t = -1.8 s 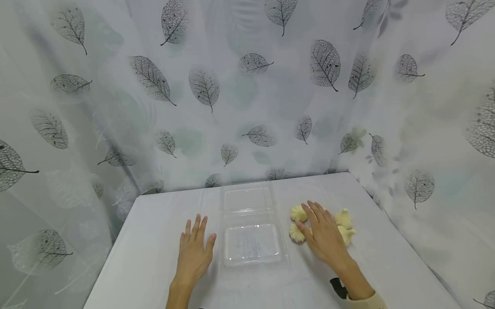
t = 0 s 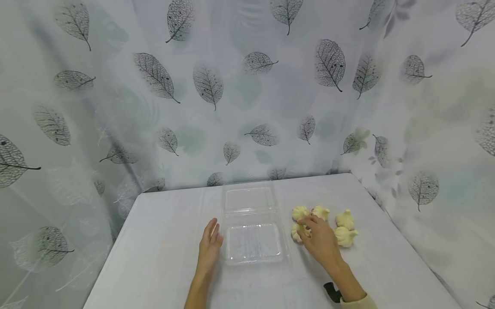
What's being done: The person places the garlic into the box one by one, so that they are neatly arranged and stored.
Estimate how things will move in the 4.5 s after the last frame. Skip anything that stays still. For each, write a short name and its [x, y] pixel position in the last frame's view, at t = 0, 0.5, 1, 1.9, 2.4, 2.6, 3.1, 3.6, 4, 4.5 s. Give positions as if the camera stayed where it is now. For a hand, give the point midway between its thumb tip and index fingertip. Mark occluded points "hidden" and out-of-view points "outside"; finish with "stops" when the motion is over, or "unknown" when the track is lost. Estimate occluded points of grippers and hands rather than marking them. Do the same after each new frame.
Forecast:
garlic bulb: [299, 233] [299, 233] [298, 233] [297, 222] [290, 217] [287, 217] [279, 216] [273, 217] [270, 219] [270, 222]
right hand: [300, 228] [301, 230] [303, 228] [305, 216] [296, 211] [294, 211] [286, 210] [278, 211] [276, 214] [274, 216]

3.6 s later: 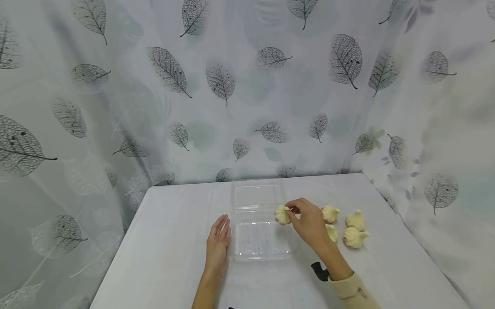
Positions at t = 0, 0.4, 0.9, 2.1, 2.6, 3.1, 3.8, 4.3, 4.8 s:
garlic bulb: [283, 215] [280, 217] [279, 220] [277, 225] stops
right hand: [288, 210] [286, 212] [284, 214] [283, 219] [292, 215] [310, 217] [327, 223] [332, 225] [332, 225]

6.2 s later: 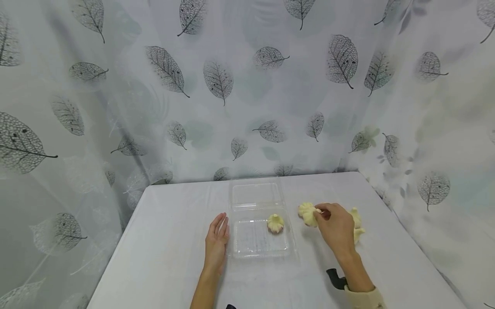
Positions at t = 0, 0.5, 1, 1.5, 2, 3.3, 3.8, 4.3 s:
garlic bulb: [311, 217] [301, 213] [293, 212] [286, 212] [277, 213] [259, 218] [257, 221] [257, 222]
right hand: [318, 211] [308, 206] [301, 206] [292, 206] [282, 207] [265, 214] [261, 217] [260, 218]

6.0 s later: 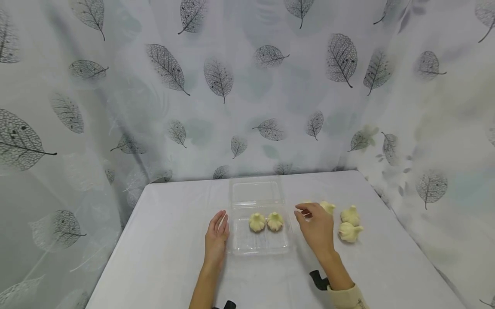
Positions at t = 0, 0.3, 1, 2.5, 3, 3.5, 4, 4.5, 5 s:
garlic bulb: [349, 232] [349, 232] [349, 232] [344, 229] [338, 225] [326, 219] [314, 214] [302, 211] [294, 209]
right hand: [299, 210] [317, 210] [339, 219] [354, 225] [346, 221] [335, 216] [323, 210] [311, 207] [302, 206]

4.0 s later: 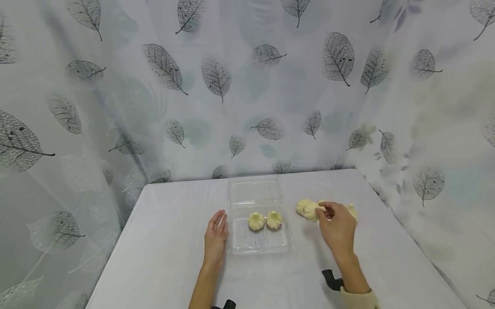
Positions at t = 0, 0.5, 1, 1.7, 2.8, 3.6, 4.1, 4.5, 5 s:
garlic bulb: [312, 212] [300, 209] [292, 208] [271, 209] [245, 215] [240, 215] [238, 217] stops
right hand: [322, 208] [309, 206] [301, 204] [278, 206] [250, 211] [245, 213] stops

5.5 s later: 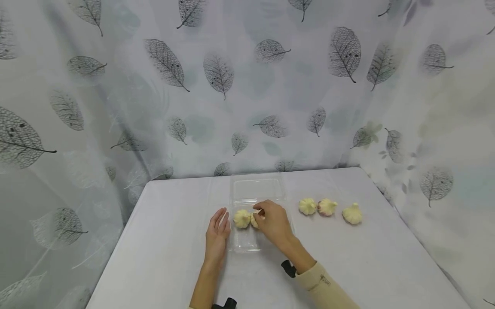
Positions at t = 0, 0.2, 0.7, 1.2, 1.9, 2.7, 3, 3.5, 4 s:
right hand: [257, 212] [265, 209] [296, 201] [322, 199] [349, 200] [354, 204] [356, 204] [359, 202] [353, 198]

